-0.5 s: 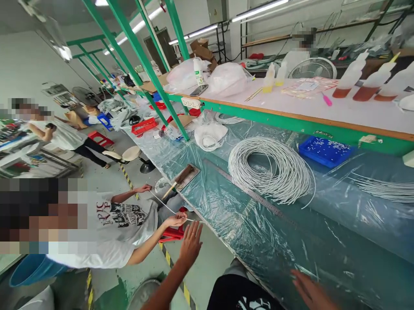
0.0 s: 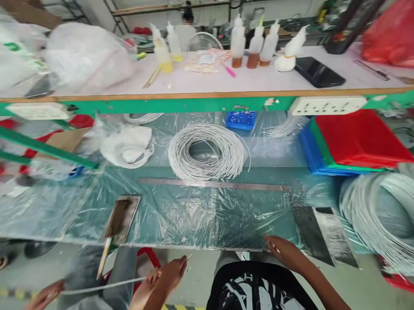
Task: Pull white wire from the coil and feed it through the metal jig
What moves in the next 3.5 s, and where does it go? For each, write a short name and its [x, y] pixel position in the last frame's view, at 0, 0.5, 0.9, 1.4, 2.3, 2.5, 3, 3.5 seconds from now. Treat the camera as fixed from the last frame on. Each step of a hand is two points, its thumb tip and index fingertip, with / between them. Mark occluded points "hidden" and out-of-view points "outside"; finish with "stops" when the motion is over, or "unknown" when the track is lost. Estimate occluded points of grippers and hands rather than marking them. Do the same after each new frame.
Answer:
metal jig: [325, 235] [325, 235] [321, 223] [329, 224] [323, 220] [322, 220] [322, 224] [327, 231]
white wire length: [113, 285] [189, 250] [218, 242] [233, 220] [224, 211] [224, 211] [216, 209] [223, 222]
left hand: [184, 260]/[186, 260] [234, 229]/[237, 231] [270, 225]/[269, 234] [293, 211]/[292, 215] [312, 224]/[314, 228] [312, 224]/[313, 227] [312, 226]/[314, 228] [314, 232]/[315, 231]
right hand: [269, 244]/[262, 241] [287, 244]/[279, 241] [323, 217]/[316, 209] [321, 209]/[317, 200] [324, 210]/[316, 203] [324, 209]/[316, 203] [324, 211]/[318, 205] [322, 218]/[317, 210]

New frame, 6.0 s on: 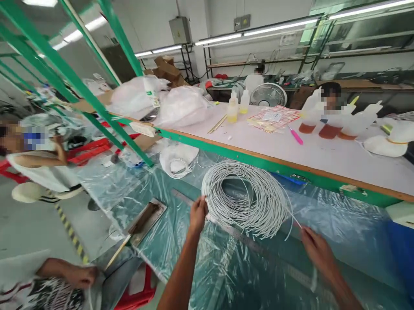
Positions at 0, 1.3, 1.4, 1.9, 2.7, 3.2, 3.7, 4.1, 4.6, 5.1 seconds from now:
white wire length: hidden outside outside outside outside outside outside [222, 308] [226, 278] [223, 275]
left hand: [206, 195]/[209, 198] outside outside outside outside outside outside outside outside outside

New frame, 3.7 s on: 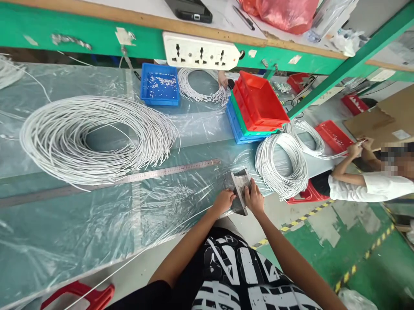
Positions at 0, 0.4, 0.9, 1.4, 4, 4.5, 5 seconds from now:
metal jig: [240, 189] [239, 190] [238, 191] [239, 191] hidden hidden [221, 200]
white wire length: [139, 253] [123, 255] [115, 234] [109, 235] [79, 289] [34, 100] hidden
left hand: [234, 195]/[234, 201] [233, 194]/[235, 199] [232, 194]/[234, 200] [232, 194]/[234, 199] outside outside outside

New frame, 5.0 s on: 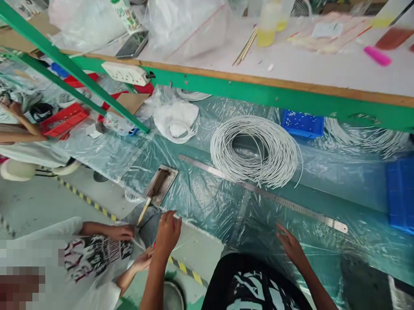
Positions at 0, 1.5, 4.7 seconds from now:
metal jig: [378, 288] [403, 296] hidden
white wire length: [140, 245] [281, 282] [302, 286]
left hand: [181, 216]/[179, 211] [370, 282]/[368, 289] [225, 238]/[220, 223]
right hand: [276, 229]/[273, 222] outside [306, 262]/[290, 251]

